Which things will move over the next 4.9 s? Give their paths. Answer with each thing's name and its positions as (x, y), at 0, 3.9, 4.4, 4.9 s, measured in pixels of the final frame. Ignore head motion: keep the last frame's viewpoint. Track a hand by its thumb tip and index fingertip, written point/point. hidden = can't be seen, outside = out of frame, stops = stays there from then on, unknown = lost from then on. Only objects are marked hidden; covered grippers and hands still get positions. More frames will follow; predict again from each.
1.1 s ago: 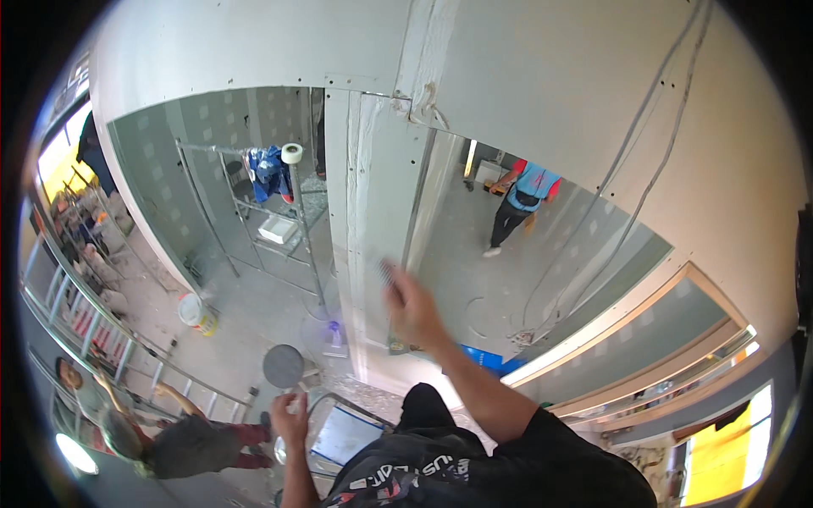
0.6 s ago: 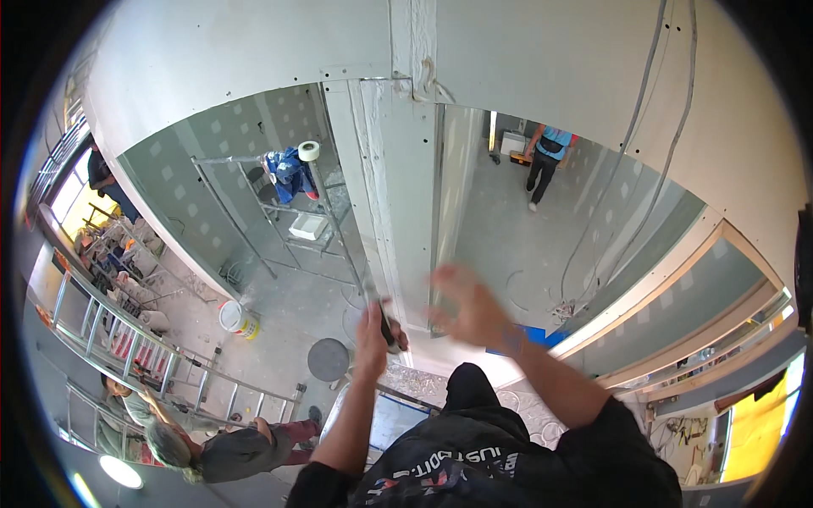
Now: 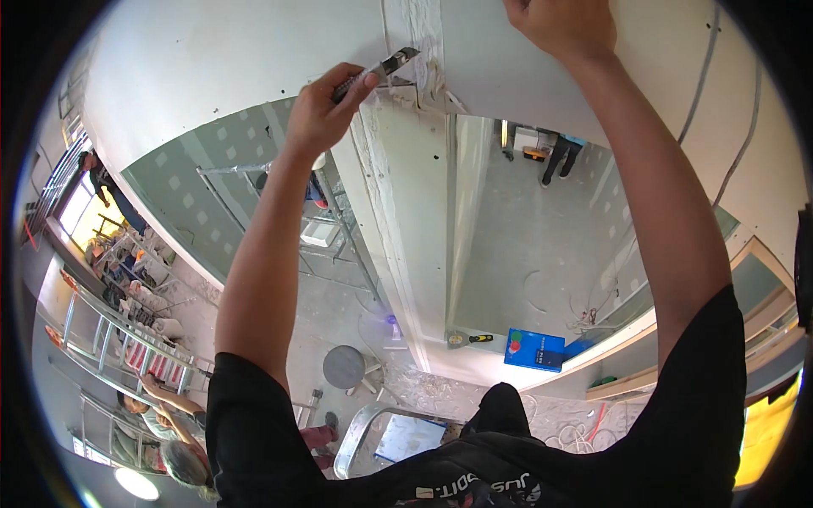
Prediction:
left hand: (374, 74)/(367, 79) (384, 76)/(385, 52) (377, 82)/(382, 55) (385, 88)/(394, 61)

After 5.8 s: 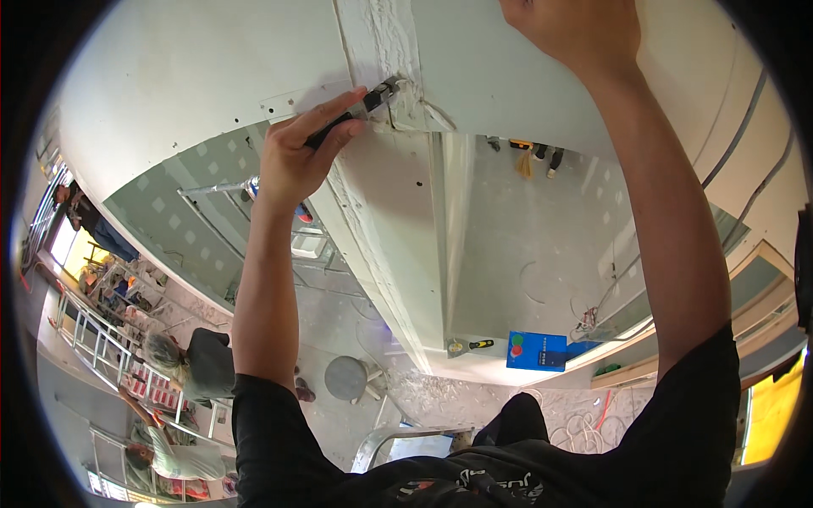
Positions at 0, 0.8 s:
black and silver utility knife: (356, 112) (363, 129)
left hand: (357, 123)/(357, 86) (366, 139)/(367, 104)

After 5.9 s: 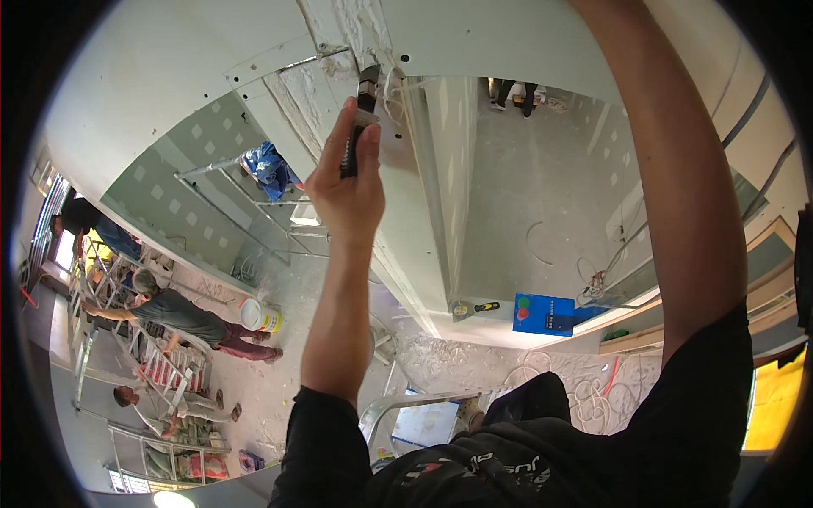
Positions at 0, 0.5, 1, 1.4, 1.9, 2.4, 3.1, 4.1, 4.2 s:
black and silver utility knife: (360, 121) (392, 124) (376, 117) (364, 218) (469, 301) (421, 43) (428, 15) stops
left hand: (367, 129)/(345, 102) (408, 128)/(378, 110) (400, 125)/(372, 113) (375, 229)/(363, 199) (453, 369)/(432, 335) (394, 402)/(384, 393) (456, 317)/(441, 288) (386, 418)/(366, 415) (385, 419)/(365, 416)

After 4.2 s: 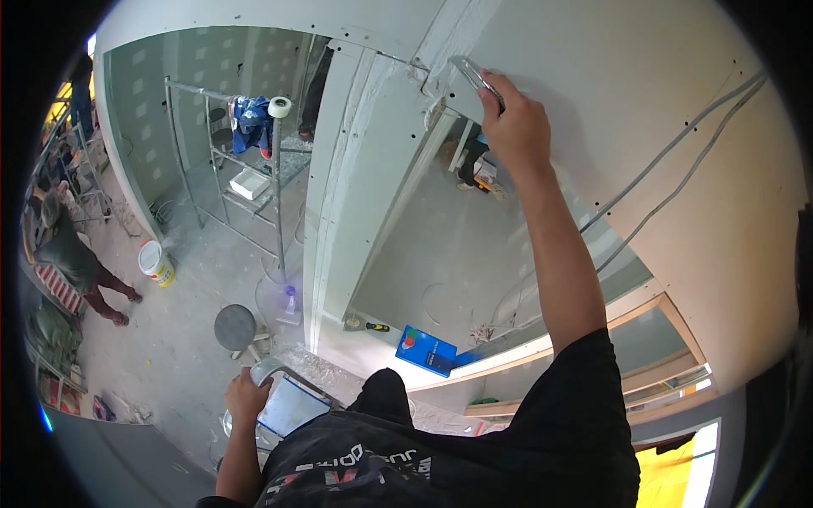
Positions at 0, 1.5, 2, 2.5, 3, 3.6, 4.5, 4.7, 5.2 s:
black and silver utility knife: (479, 84) (476, 88) (474, 101) (474, 97) (480, 97) (476, 104) (475, 117) stops
right hand: (485, 91)/(483, 77) (479, 95)/(480, 81) (475, 106)/(475, 93) (478, 100)/(477, 86) (482, 102)/(484, 87) (479, 108)/(479, 94) (472, 121)/(480, 111) stops

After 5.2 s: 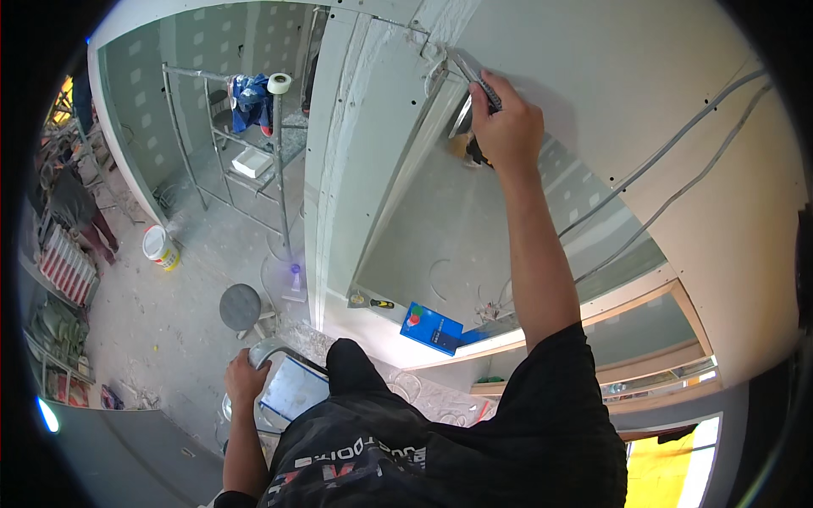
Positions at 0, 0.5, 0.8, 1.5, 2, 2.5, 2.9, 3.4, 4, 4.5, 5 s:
black and silver utility knife: (479, 83) (473, 80) (471, 80) (467, 82) (483, 67) (459, 80) (454, 77) (458, 65) (446, 64) (475, 61) (459, 61)
right hand: (474, 84)/(482, 74) (472, 86)/(474, 70) (469, 86)/(468, 71) (465, 89)/(465, 73) (480, 81)/(489, 67) (461, 88)/(468, 77) (456, 90)/(461, 78) (462, 74)/(466, 60) (455, 78)/(457, 62) (478, 70)/(479, 54) (476, 82)/(470, 66)

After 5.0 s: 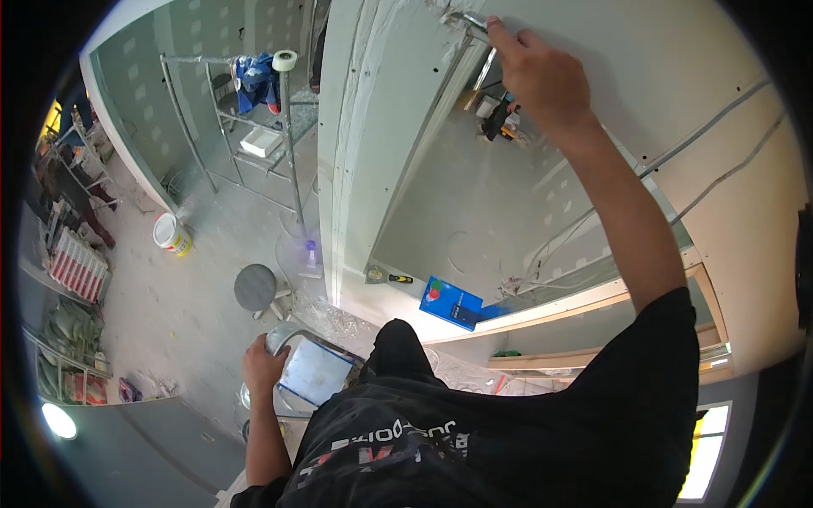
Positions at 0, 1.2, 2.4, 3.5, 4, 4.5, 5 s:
black and silver utility knife: (480, 25) (463, 403) (448, 392) (452, 402) (453, 384) (454, 360) (446, 367)
strip of dried white sealant: (448, 19) (455, 28) (437, 9) outside hidden hidden hidden
left hand: (287, 350)/(268, 339) (453, 39)/(447, 18) (419, 13)/(426, 6) outside (341, 270)/(327, 242) (300, 340)/(274, 318) (286, 337)/(275, 327)
right hand: (500, 47)/(492, 31) (461, 404)/(462, 408) (446, 390)/(446, 396) (451, 399)/(452, 404) (452, 386)/(455, 393) (454, 362)/(460, 366) (443, 371)/(451, 373)

